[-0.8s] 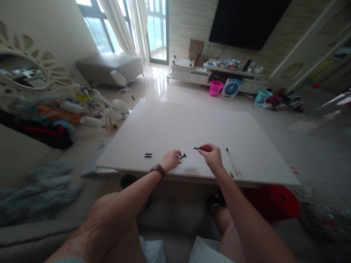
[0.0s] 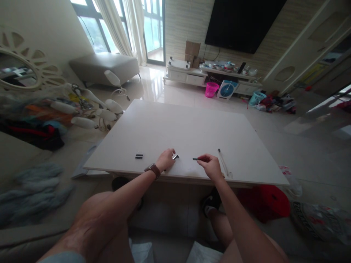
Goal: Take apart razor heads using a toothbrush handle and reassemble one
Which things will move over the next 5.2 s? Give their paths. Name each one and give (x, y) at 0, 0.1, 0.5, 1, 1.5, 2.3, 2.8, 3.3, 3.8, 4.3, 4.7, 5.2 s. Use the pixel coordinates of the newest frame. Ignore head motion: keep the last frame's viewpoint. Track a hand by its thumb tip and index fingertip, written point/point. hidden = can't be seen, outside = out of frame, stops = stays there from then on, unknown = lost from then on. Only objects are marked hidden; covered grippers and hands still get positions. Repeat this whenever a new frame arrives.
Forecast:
razor handle: (174, 157) hidden hidden hidden hidden hidden hidden (166, 159) stops
green and black razor head: (195, 159) (193, 160) (190, 158) (185, 150) (183, 146) stops
toothbrush: (223, 162) (223, 162) (223, 162) (221, 163) (198, 144) (191, 150) (191, 151) (190, 151) (196, 147) (190, 149) stops
left hand: (176, 161)/(176, 156) (181, 157)/(182, 155) (191, 159)/(190, 159) (187, 151)/(185, 151) (184, 146)/(182, 144) (183, 147)/(182, 146) stops
right hand: (196, 160)/(197, 159) (194, 160)/(195, 160) (195, 160)/(197, 156) (223, 168)/(221, 168) (200, 148)/(198, 148) (196, 151)/(193, 147) (196, 152)/(193, 149) (196, 152)/(193, 149) (196, 150)/(194, 148) (194, 150)/(193, 152) stops

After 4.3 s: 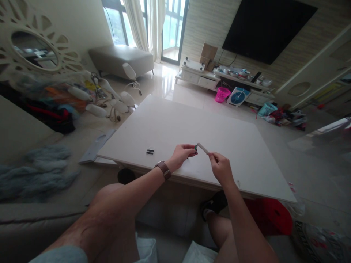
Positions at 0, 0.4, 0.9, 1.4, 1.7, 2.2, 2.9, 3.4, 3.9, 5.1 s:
right hand: (210, 153)/(206, 155) (210, 153)/(207, 156) (209, 153)/(207, 157) (207, 155)/(205, 159) (207, 155)/(206, 160) (208, 155)/(206, 159) (207, 155)/(205, 160) (205, 156)/(204, 162) (205, 156)/(203, 162) (203, 156)/(200, 160)

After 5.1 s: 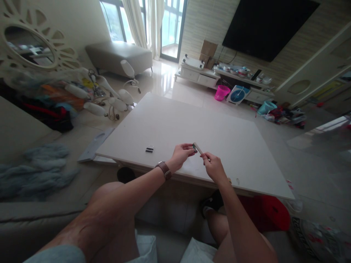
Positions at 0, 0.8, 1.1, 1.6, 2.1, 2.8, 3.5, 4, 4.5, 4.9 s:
green and black razor head: (194, 147) (191, 147) (193, 148) (187, 142) (191, 146) (192, 145) (194, 147) (191, 144) (190, 142) (194, 150)
left hand: (195, 150)/(194, 146) (193, 149)/(191, 144) (195, 151)/(193, 146) (190, 145)/(187, 141) (194, 149)/(191, 144) (194, 147)/(191, 143) (196, 149)/(193, 146) (193, 147)/(191, 144) (192, 146)/(190, 143) (197, 152)/(194, 149)

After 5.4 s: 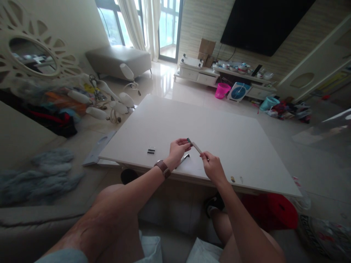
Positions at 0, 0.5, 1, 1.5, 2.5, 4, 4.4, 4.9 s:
green and black razor head: (189, 142) (189, 142) (195, 148) (191, 143) (190, 141) (189, 142) (195, 148) (190, 143)
left hand: (192, 143)/(188, 141) (192, 145)/(189, 142) (196, 149)/(193, 146) (194, 145)/(191, 142) (191, 142)/(189, 140) (191, 142)/(189, 141) (196, 148)/(194, 147) (192, 144)/(190, 142)

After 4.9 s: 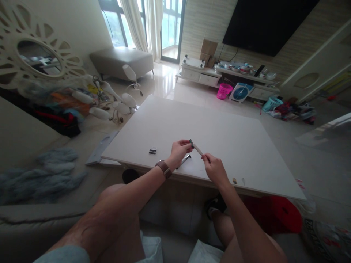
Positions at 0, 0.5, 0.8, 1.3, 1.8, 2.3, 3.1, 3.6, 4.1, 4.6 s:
green and black razor head: (191, 143) (192, 142) (197, 151) (197, 150) (194, 147) (191, 143) (194, 147) (198, 150) (198, 150) (196, 148)
left hand: (193, 145)/(191, 143) (194, 144)/(191, 142) (198, 150)/(196, 149) (200, 151)/(197, 149) (197, 148)/(195, 146) (193, 144)/(192, 143) (196, 147)/(194, 145) (199, 150)/(197, 149) (199, 150)/(197, 149) (197, 148)/(195, 146)

